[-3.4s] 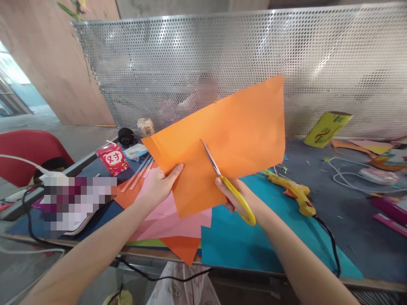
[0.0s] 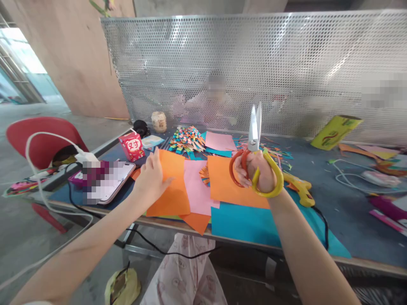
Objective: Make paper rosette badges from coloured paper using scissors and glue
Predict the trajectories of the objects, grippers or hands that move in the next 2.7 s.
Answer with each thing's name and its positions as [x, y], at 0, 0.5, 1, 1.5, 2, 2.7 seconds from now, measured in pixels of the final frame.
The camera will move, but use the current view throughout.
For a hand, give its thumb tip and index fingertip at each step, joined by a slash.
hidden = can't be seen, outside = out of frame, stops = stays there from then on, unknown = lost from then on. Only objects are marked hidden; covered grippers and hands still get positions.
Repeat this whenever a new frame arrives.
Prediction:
scissors with yellow and orange handles: [254, 154] [301, 155] [314, 158] [295, 157] [260, 162] [241, 167]
rectangular orange paper piece: [168, 184] [169, 194] [169, 194] [169, 194] [183, 190] [203, 183]
wider orange paper piece: [230, 183] [246, 174] [229, 122] [223, 137] [229, 139] [229, 139]
left hand: [175, 175]/[162, 151] [217, 176]/[228, 175] [204, 114]/[207, 112] [204, 126]/[205, 121] unknown
right hand: [255, 147]/[240, 168] [296, 152]/[269, 160] [314, 151]/[286, 158] [286, 152]/[271, 159] [249, 158]/[250, 167] [228, 170]/[232, 170]

